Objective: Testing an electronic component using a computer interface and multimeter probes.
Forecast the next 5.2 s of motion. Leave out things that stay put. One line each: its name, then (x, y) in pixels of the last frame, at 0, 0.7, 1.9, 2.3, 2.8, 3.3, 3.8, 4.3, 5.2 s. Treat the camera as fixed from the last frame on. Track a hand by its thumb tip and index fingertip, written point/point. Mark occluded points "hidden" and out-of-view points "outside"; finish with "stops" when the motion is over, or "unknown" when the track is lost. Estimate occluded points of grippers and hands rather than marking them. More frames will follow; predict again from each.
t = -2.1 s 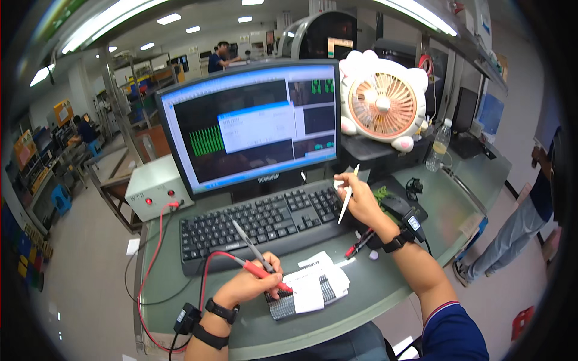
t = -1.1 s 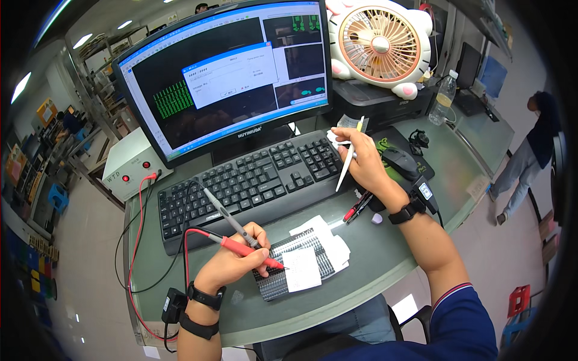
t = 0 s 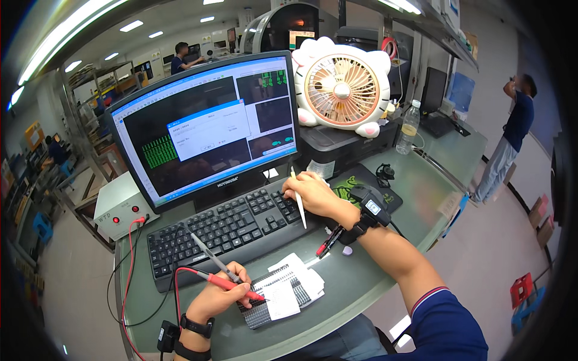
white craft knife with yellow collar: (298, 199) (297, 201) (317, 192) (316, 193) (315, 201) (301, 208) (304, 196) (296, 196) (321, 192)
right hand: (288, 191)/(287, 189) (286, 197)/(285, 193) (312, 184)/(308, 172) (310, 187)/(305, 174) (300, 191)/(301, 189) (288, 203)/(289, 199) (293, 187)/(294, 186) (286, 191)/(284, 187) (312, 186)/(309, 171)

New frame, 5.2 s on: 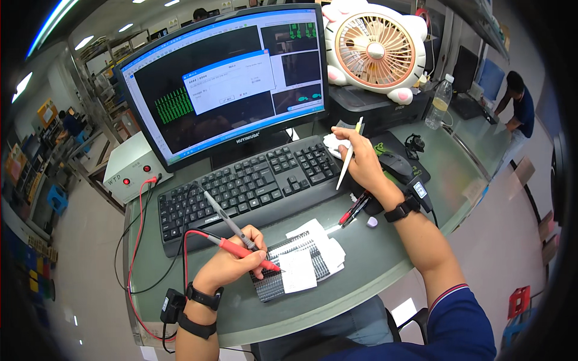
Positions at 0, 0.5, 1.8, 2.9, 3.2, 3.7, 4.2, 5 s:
red test probe: (246, 255) (245, 255) (245, 256) (247, 254) (248, 254) (249, 251) (227, 241) (205, 216)
gray test probe: (230, 223) (230, 224) (231, 225) (234, 224) (237, 222) (237, 220) (211, 209) (215, 188)
white craft knife with yellow collar: (349, 155) (347, 155) (339, 161) (330, 155) (323, 160) (347, 168) (355, 167) (351, 167)
left hand: (265, 255)/(258, 248) (265, 256)/(257, 248) (265, 257)/(258, 251) (266, 257)/(260, 250) (267, 255)/(261, 249) (268, 253)/(261, 248) (238, 226)/(238, 237) (198, 212)/(188, 208)
right hand: (340, 149)/(337, 131) (339, 149)/(336, 133) (326, 150)/(324, 148) (320, 146)/(319, 145) (311, 153)/(310, 151) (338, 157)/(337, 155) (346, 158)/(345, 150) (345, 157)/(342, 149)

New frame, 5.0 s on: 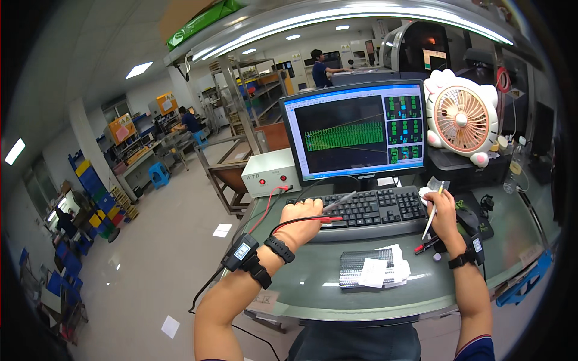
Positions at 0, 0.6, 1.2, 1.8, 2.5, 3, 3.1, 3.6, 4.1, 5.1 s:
red test probe: (323, 219) (307, 223) (320, 234) (318, 233) (324, 255) (315, 234) (314, 231) (312, 228) (321, 228) (320, 238)
gray test probe: (337, 202) (288, 201) (304, 207) (304, 209) (333, 235) (311, 213) (306, 211) (299, 208) (308, 215) (317, 220)
white craft knife with yellow collar: (433, 212) (403, 224) (414, 226) (413, 225) (414, 226) (388, 245) (376, 252) (377, 252) (416, 245) (402, 260)
dark striped flexible circuit panel: (365, 269) (365, 269) (365, 269) (365, 269) (365, 269) (365, 269) (365, 269) (366, 263) (378, 252) (362, 266)
left hand: (319, 215)/(313, 210) (310, 208)/(316, 221) (322, 222)/(324, 232) (319, 220)/(323, 230) (337, 246)/(330, 260) (320, 217)/(325, 233) (315, 213)/(321, 226) (311, 209)/(320, 222) (326, 216)/(332, 224) (334, 241)/(331, 240)
right hand: (431, 204)/(429, 197) (397, 221)/(396, 216) (409, 217)/(407, 213) (408, 217)/(407, 212) (409, 215)/(408, 210) (374, 247)/(374, 237) (361, 263)/(361, 245) (364, 276)/(353, 248) (400, 266)/(402, 243) (388, 281)/(391, 260)

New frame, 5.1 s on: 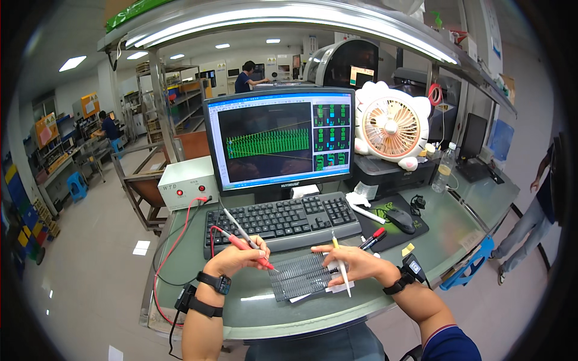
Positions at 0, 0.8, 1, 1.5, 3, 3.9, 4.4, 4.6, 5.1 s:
red test probe: (250, 252) (256, 256) (257, 257) (258, 257) (258, 257) (257, 258) (264, 259) (266, 266) (258, 263)
gray test probe: (244, 233) (249, 233) (252, 234) (252, 235) (250, 234) (251, 235) (261, 235) (265, 241) (307, 244)
white craft knife with yellow collar: (341, 265) (404, 222) (404, 223) (404, 224) (402, 224) (403, 223) (342, 243) (296, 252) (319, 252)
left hand: (266, 254)/(262, 253) (272, 256)/(270, 260) (273, 257)/(271, 261) (274, 256)/(271, 261) (272, 256)/(268, 261) (271, 256)/(269, 261) (279, 259)/(277, 263) (281, 268)/(279, 272) (275, 263)/(277, 265)
right hand: (332, 287)/(330, 267) (396, 226)/(399, 212) (396, 228)/(398, 215) (397, 227)/(398, 215) (397, 227)/(398, 212) (396, 225)/(399, 210) (322, 239)/(321, 235) (278, 253)/(284, 242) (293, 253)/(302, 251)

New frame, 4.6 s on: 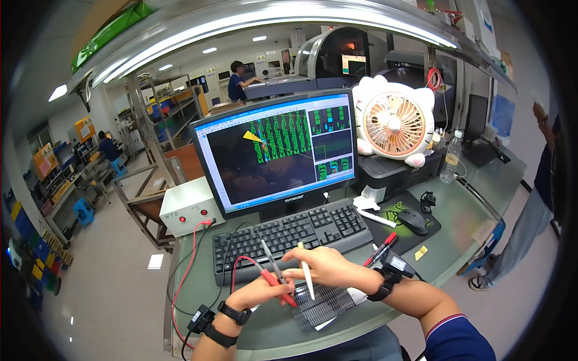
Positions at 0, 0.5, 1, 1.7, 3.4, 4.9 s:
red test probe: (277, 287) (269, 285) (258, 283) (265, 289) (265, 300) (272, 302)
gray test probe: (274, 263) (316, 262) (327, 281) (330, 287) (332, 288) (332, 292)
white craft knife with yellow collar: (306, 271) (329, 270) (337, 285) (335, 291) (334, 294) (336, 297)
left hand: (293, 287)/(291, 291) (286, 284)/(288, 283) (278, 292)/(269, 287) (283, 300)/(275, 293) (286, 307)/(274, 300) (292, 306)/(280, 303)
right hand: (288, 274)/(293, 262) (302, 274)/(312, 269) (312, 293)/(318, 293) (312, 301)/(320, 293) (312, 305)/(318, 296) (314, 306)/(322, 299)

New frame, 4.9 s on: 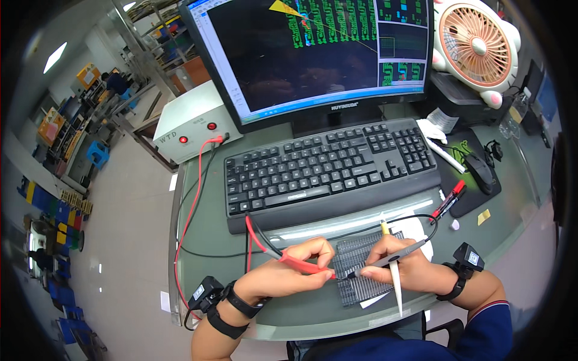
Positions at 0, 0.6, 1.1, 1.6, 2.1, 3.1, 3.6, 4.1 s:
red test probe: (305, 266) (292, 260) (294, 265) (297, 267) (298, 265) (301, 265) stops
right hand: (363, 277)/(374, 266) (365, 270)/(374, 261) (364, 275)/(375, 263) (361, 276)/(372, 262) (359, 277)/(369, 263) (357, 275)/(359, 268) (355, 275)/(363, 266) (355, 272)/(367, 262)

